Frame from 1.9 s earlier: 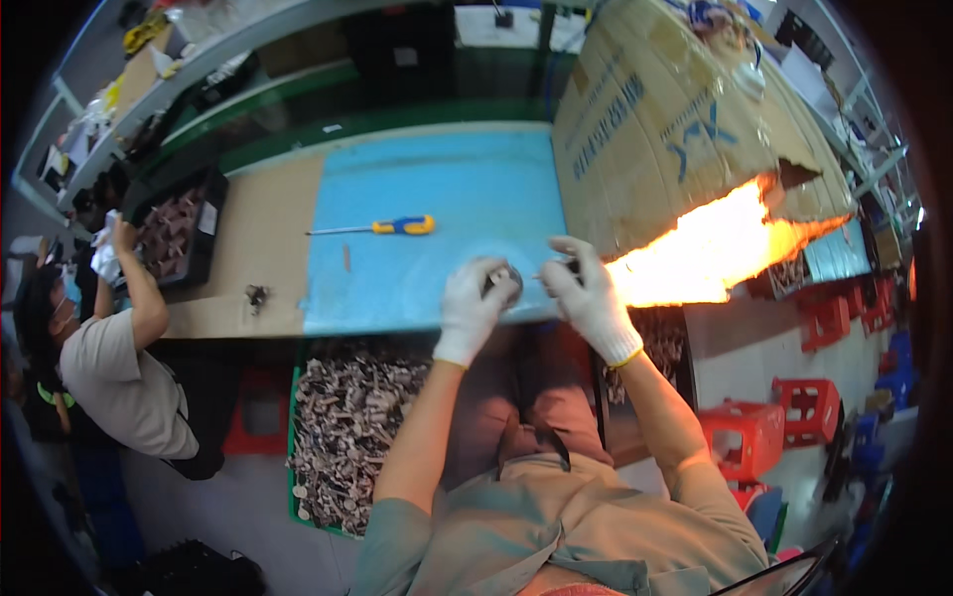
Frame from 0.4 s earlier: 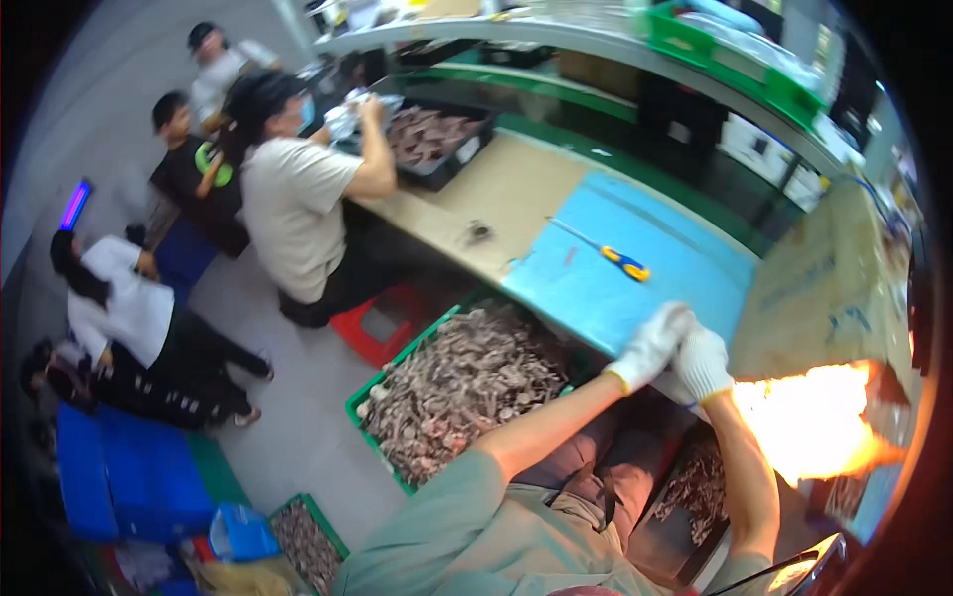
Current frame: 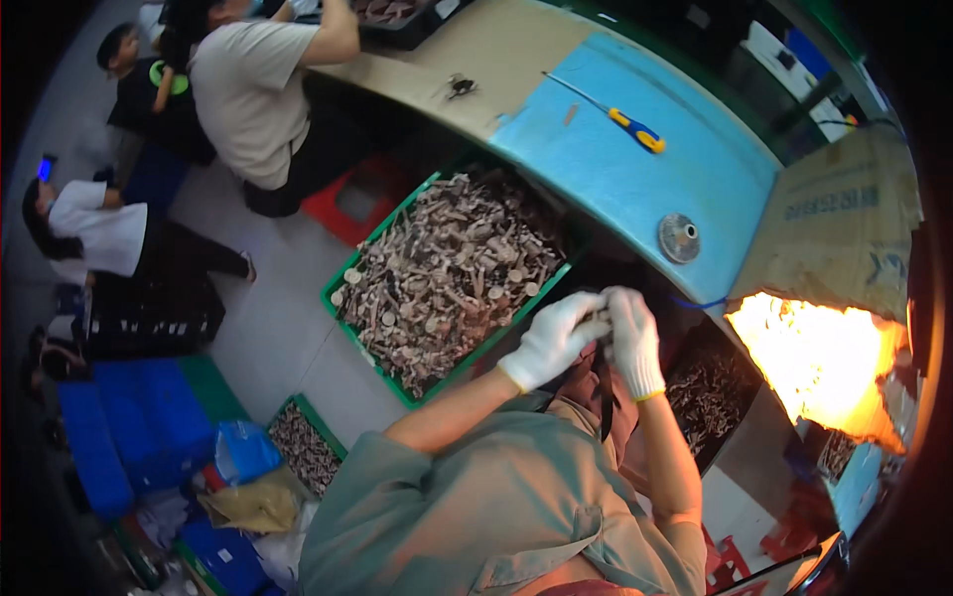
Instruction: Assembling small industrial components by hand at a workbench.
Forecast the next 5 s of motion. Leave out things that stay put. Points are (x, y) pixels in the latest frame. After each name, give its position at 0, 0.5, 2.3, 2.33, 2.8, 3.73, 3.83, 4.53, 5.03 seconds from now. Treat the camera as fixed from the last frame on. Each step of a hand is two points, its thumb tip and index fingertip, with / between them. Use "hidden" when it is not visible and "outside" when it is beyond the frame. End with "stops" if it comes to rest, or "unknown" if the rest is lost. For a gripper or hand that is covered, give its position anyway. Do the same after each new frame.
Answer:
small plastic figurine: (599, 317) (361, 235) hidden hidden hidden hidden hidden hidden hidden
left hand: (603, 321)/(602, 299) (357, 236)/(350, 238) (610, 174)/(613, 166) (611, 174)/(614, 166) (613, 178)/(617, 172) (640, 223)/(649, 210) (656, 246)/(672, 220) (664, 258)/(677, 214) (664, 217)/(660, 197)
right hand: (612, 291)/(604, 296) (556, 311)/(552, 308) (802, 311)/(802, 313) (804, 309)/(803, 310) (792, 297)/(793, 298) (802, 326)/(798, 325) (763, 341)/(753, 342) (677, 239)/(671, 236) (652, 408)/(652, 402)

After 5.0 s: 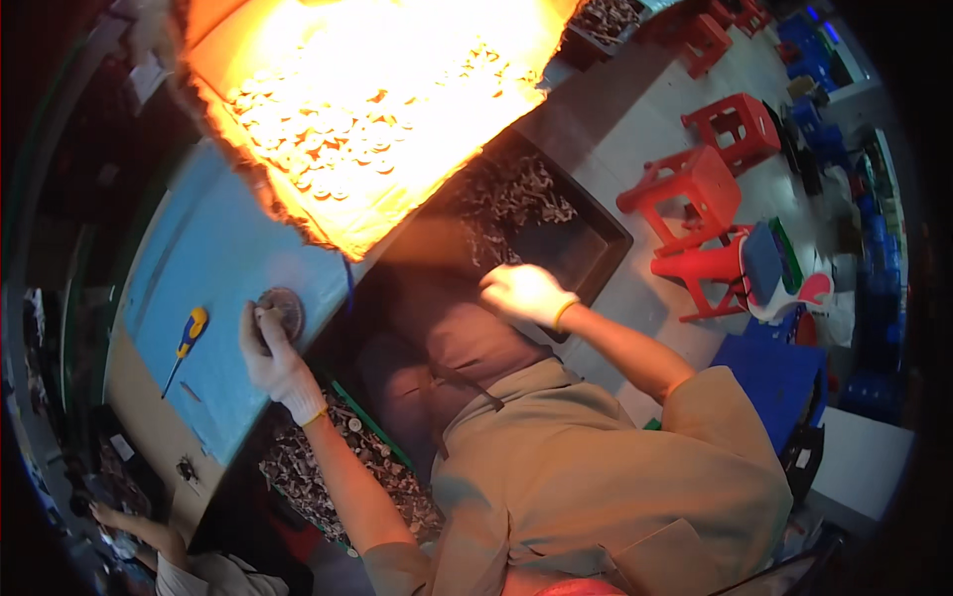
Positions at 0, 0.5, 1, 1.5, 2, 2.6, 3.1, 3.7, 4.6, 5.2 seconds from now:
small plastic figurine: hidden hidden (517, 271) (275, 308) (309, 358) (355, 415) (338, 554) hidden hidden hidden
round beige plastic base: hidden hidden hidden hidden hidden hidden hidden hidden (413, 117) (324, 234)
left hand: (263, 315)/(250, 305) (269, 323)/(253, 316) (273, 316)/(253, 310) (296, 305)/(272, 296) (246, 298)/(228, 282) (316, 413)/(340, 393) (345, 543)/(342, 551) (301, 489)/(282, 485) (250, 325)/(244, 315) (272, 322)/(257, 306)
right hand: (491, 301)/(488, 291) (524, 219)/(522, 201) (506, 241)/(491, 236) (256, 301)/(256, 268) (291, 313)/(273, 283) (306, 401)/(295, 378) (394, 467)/(377, 456) (397, 394)/(396, 380) (407, 115)/(415, 123) (283, 312)/(277, 298)

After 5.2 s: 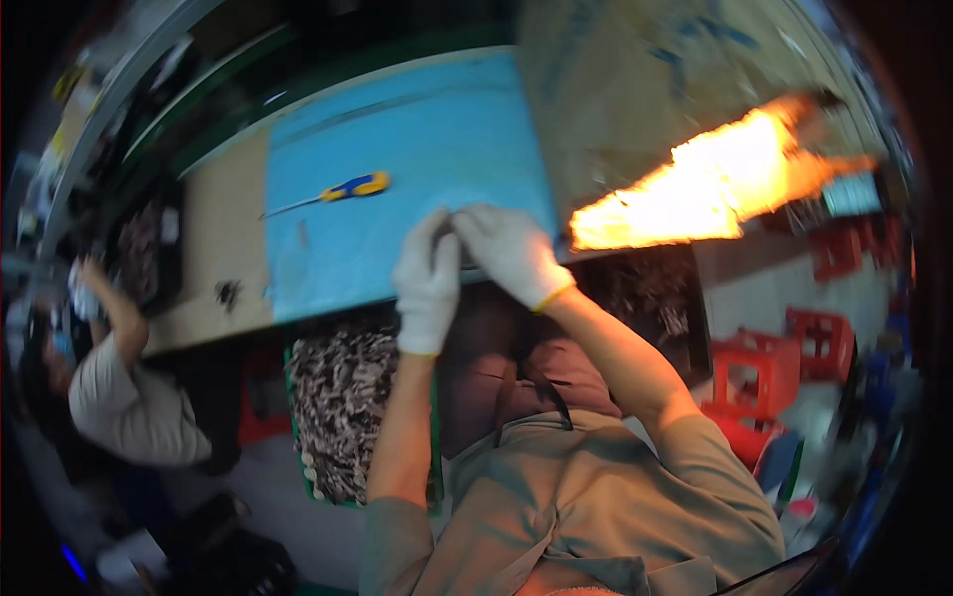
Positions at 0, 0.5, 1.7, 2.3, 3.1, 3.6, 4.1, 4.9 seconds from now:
small plastic figurine: hidden hidden (523, 237) (506, 248) (481, 263) (322, 361) hidden hidden
round beige plastic base: (542, 205) (441, 237) (454, 229) hidden hidden hidden hidden hidden
left hand: (445, 237)/(437, 214) (432, 232)/(419, 215) (467, 237)/(449, 214) (446, 246)/(436, 224) (449, 261)/(469, 248) (325, 368)/(314, 359) (291, 365)/(287, 355) (412, 230)/(408, 215)
right hand: (461, 236)/(458, 222) (634, 315)/(635, 313) (501, 247)/(510, 209) (446, 250)/(450, 227) (466, 254)/(463, 225) (450, 376)/(445, 352) (528, 343)/(528, 329) (622, 122)/(623, 119)

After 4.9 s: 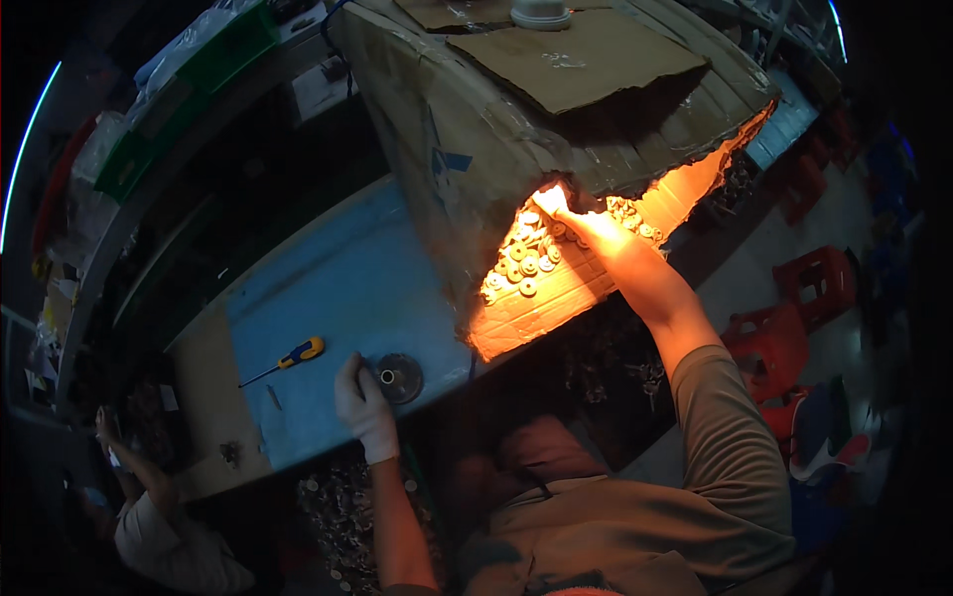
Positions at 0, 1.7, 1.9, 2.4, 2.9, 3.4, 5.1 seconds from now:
small plastic figurine: hidden (650, 380) (650, 377) (593, 415) (404, 367) (382, 339) hidden
round beige plastic base: hidden (374, 357) (370, 360) (384, 368) (394, 363) hidden hidden
left hand: (362, 370)/(356, 357) (377, 365)/(363, 350) (370, 366)/(355, 351) (396, 370)/(373, 354) (406, 364)/(385, 348) (410, 362)/(391, 348) (330, 522)/(320, 524)
right hand: (527, 197)/(529, 192) (638, 392)/(651, 385) (642, 380)/(659, 380) (594, 395)/(577, 391) (391, 342)/(379, 334) (375, 349)/(371, 325) (420, 484)/(410, 468)

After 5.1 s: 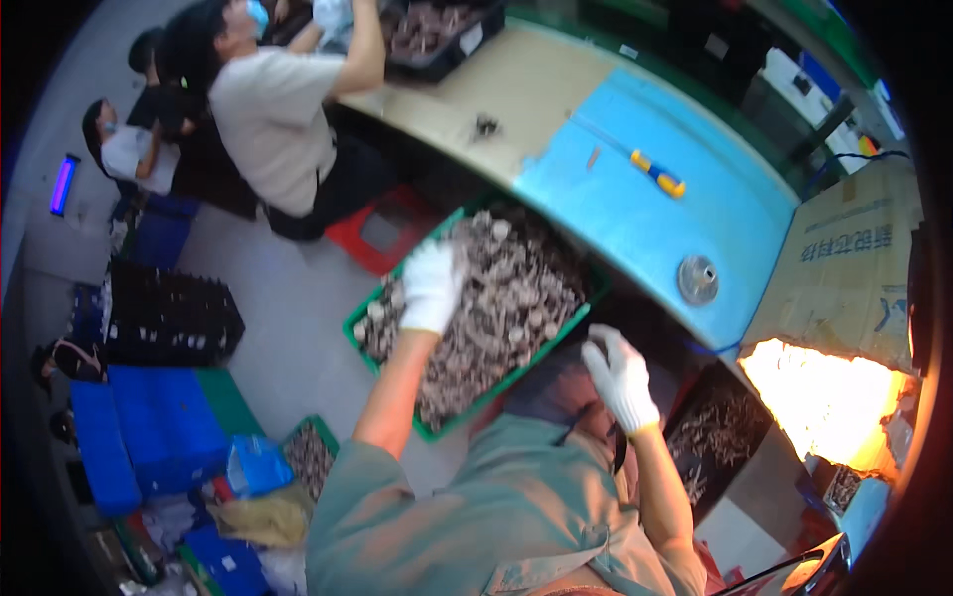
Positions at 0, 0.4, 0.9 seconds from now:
left hand: (463, 263)/(453, 253) (554, 272)/(551, 244) (668, 228)/(678, 216)
right hand: (589, 347)/(596, 328) (653, 381)/(657, 370) (789, 386)/(793, 389)

